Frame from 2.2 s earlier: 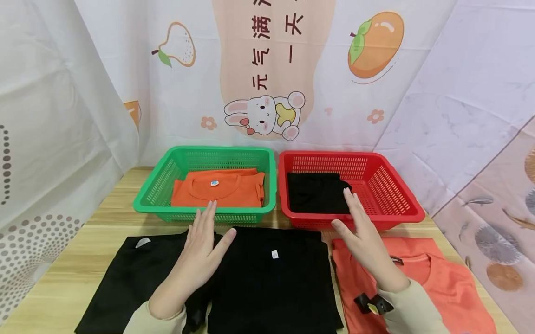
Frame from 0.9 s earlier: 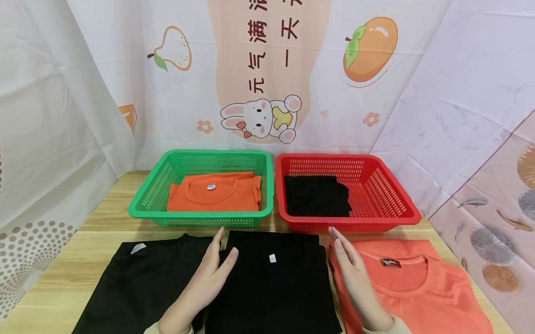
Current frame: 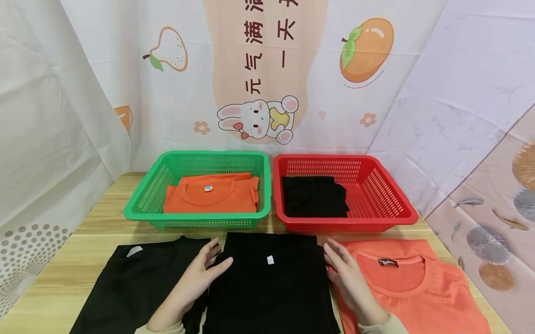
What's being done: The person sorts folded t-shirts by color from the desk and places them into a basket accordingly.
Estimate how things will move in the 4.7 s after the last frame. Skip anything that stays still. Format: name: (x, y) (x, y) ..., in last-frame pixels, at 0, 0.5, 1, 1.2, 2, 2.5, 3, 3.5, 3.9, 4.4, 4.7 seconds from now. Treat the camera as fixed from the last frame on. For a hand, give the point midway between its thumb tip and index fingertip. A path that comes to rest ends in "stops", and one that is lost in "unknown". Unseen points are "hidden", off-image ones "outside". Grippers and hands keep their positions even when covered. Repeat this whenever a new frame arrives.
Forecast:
folded black t-shirt with small square label: (270, 286) (269, 285) (270, 285) (270, 285) (271, 286) (271, 286) (278, 283) (283, 277) (288, 264) (296, 240) (302, 226)
left hand: (221, 250) (224, 263) (226, 255) (225, 253) (242, 281) (240, 283) (242, 284) (244, 271) (247, 260) (256, 231) (261, 220)
right hand: (327, 243) (317, 253) (314, 249) (305, 258) (302, 267) (307, 271) (319, 266) (326, 255) (330, 239) (340, 221) (348, 205)

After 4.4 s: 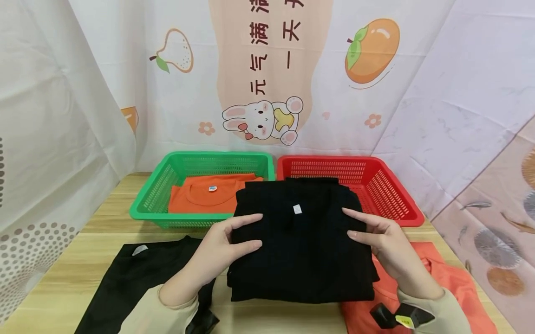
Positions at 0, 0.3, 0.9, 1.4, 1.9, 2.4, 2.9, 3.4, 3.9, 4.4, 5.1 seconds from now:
folded black t-shirt with small square label: (301, 241) (307, 227) (315, 204) (322, 187) (330, 183) (333, 184) (336, 185) (334, 189) (332, 191) (328, 196) (327, 195)
left hand: (260, 231) (266, 221) (272, 195) (280, 178) (288, 173) (292, 177) (296, 179) (296, 181) (296, 181) (294, 183) (252, 209)
right hand: (345, 222) (354, 207) (356, 185) (361, 165) (367, 161) (370, 164) (373, 169) (372, 174) (371, 177) (366, 179) (339, 186)

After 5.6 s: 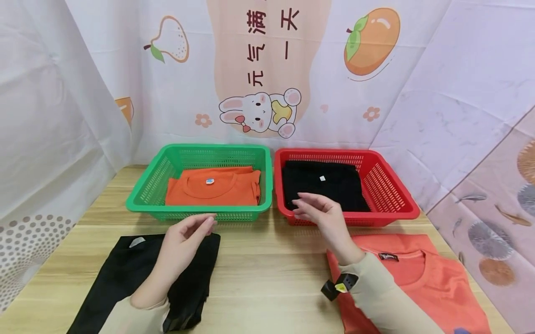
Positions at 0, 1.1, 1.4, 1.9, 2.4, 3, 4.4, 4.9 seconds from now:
folded black t-shirt with grey neck tag: (138, 277) (138, 277) (138, 277) (138, 277) (158, 277) (176, 275) (197, 270) (201, 261)
left hand: (210, 220) (137, 246) (121, 250) (105, 253) (113, 258) (132, 262) (151, 257) (146, 256)
right hand: (297, 200) (230, 244) (224, 252) (222, 259) (223, 262) (223, 259) (228, 257) (235, 247)

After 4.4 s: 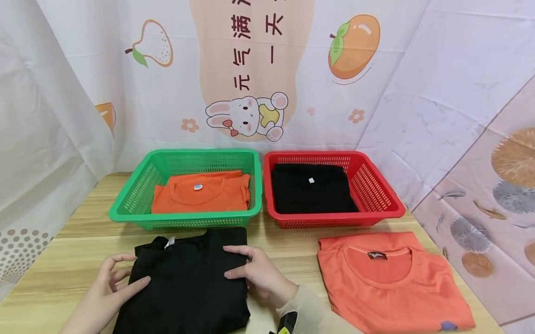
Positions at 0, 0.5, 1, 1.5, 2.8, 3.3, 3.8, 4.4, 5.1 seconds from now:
folded black t-shirt with grey neck tag: (186, 284) (187, 276) (191, 265) (205, 257) (269, 228) (296, 210) (307, 198) (318, 184) (324, 178)
left hand: (137, 270) (131, 269) (121, 259) (146, 243) (221, 214) (251, 205) (267, 192) (279, 178) (288, 169)
right hand: (219, 265) (225, 254) (236, 244) (248, 233) (309, 199) (328, 184) (337, 176) (347, 163) (353, 154)

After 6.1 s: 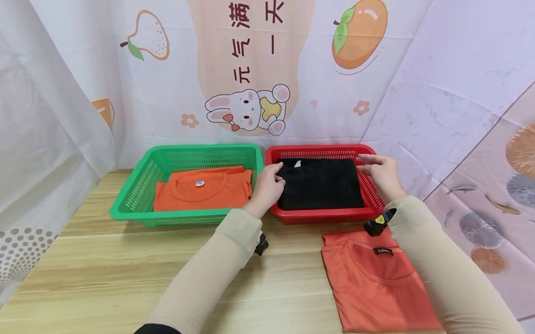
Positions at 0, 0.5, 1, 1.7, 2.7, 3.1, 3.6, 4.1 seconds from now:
folded coral t-shirt with black label: (381, 279) (381, 279) (381, 279) (381, 279) (381, 279) (381, 279) (381, 279) (394, 283)
left hand: (282, 171) (283, 171) (290, 186) (307, 222) (322, 257) (326, 266) (332, 269) (338, 273)
right hand: (361, 160) (363, 162) (368, 172) (395, 194) (432, 233) unknown

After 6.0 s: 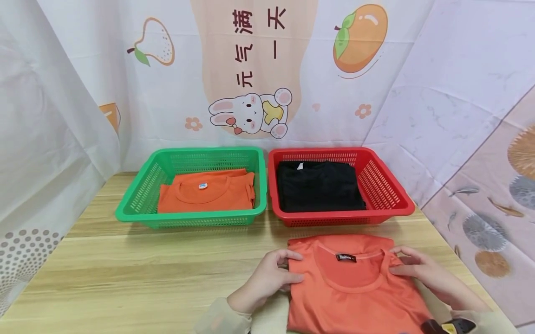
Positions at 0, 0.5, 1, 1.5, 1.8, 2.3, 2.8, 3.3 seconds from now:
folded coral t-shirt with black label: (354, 287) (349, 288) (337, 288) (326, 284) (319, 282) (308, 276) (293, 260) (278, 243)
left hand: (304, 273) (307, 277) (293, 271) (275, 268) (267, 268) (251, 266) (236, 253) (217, 232)
right hand: (386, 268) (378, 273) (372, 270) (363, 265) (359, 262) (353, 252) (343, 239) (328, 218)

